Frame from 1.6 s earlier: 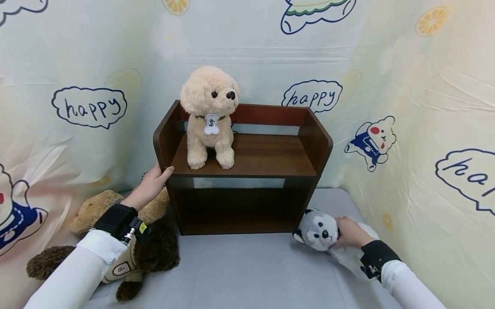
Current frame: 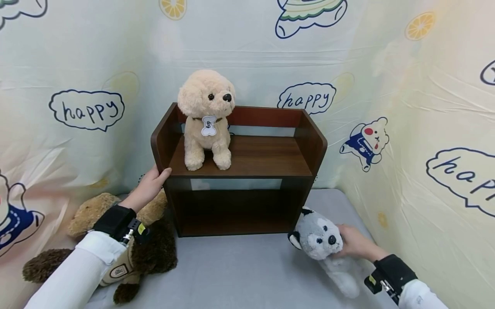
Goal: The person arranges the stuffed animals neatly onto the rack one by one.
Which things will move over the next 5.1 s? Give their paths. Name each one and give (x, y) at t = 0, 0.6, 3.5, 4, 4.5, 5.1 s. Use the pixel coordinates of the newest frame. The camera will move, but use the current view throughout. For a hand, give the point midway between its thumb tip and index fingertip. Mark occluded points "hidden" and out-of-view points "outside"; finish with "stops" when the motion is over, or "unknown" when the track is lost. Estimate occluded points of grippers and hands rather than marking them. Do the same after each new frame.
grey and white husky plush: (329, 248) (324, 250) hidden hidden (312, 136) (302, 117)

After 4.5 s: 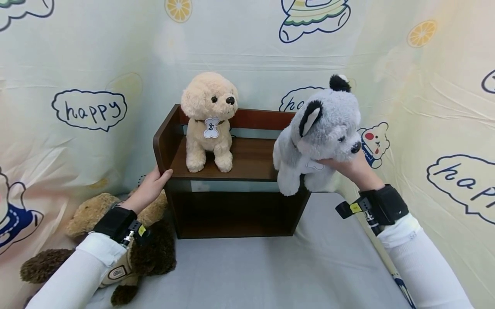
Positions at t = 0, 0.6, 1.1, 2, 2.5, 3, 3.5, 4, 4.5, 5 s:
grey and white husky plush: (314, 140) (305, 120) (297, 116) (287, 125) stops
right hand: (314, 145) (300, 122) (291, 116) (281, 122) (280, 126) (281, 128) (286, 131) (302, 137) (319, 141) (324, 149)

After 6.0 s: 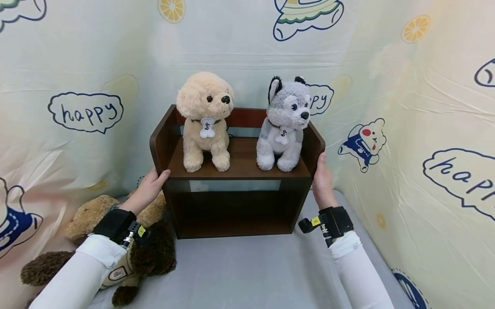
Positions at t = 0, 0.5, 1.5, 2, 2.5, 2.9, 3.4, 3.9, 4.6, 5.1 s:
right hand: (314, 152) (308, 155) (304, 159) stops

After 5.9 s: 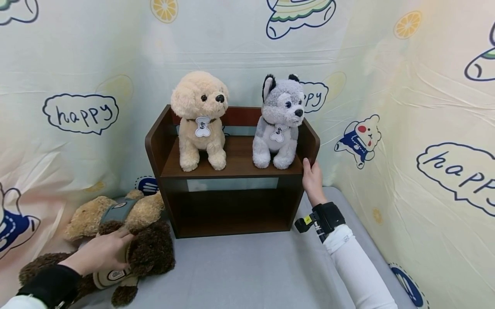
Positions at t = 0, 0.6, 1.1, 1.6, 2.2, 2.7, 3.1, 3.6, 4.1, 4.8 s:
dark brown teddy bear in beige shirt: (112, 261) (112, 261) (113, 260) (113, 259) (115, 259) (114, 260) (112, 261) (108, 263) (112, 263) (125, 265)
left hand: (124, 256) (121, 260) (124, 260) (126, 258) (130, 255) (130, 257) (126, 256) (120, 258) (126, 256) (140, 256)

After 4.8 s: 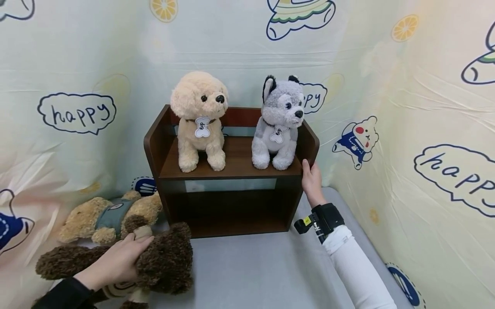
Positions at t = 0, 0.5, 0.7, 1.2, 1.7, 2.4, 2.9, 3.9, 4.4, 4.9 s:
dark brown teddy bear in beige shirt: (124, 267) (136, 267) (142, 266) (156, 258) (170, 251) (183, 238) (189, 229) hidden hidden (199, 210)
left hand: (138, 258) (150, 254) (152, 251) (167, 240) (176, 229) (177, 214) (179, 209) unknown

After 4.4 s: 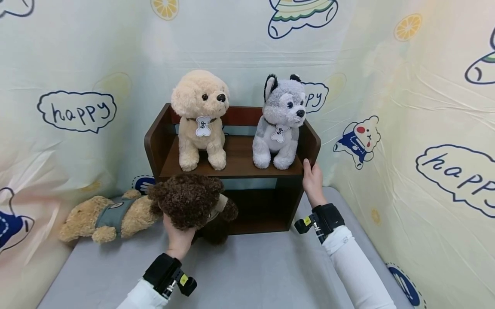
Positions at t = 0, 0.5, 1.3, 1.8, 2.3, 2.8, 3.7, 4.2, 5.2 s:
dark brown teddy bear in beige shirt: hidden (200, 210) (206, 207) (207, 200) (210, 197) (212, 194) (214, 205) stops

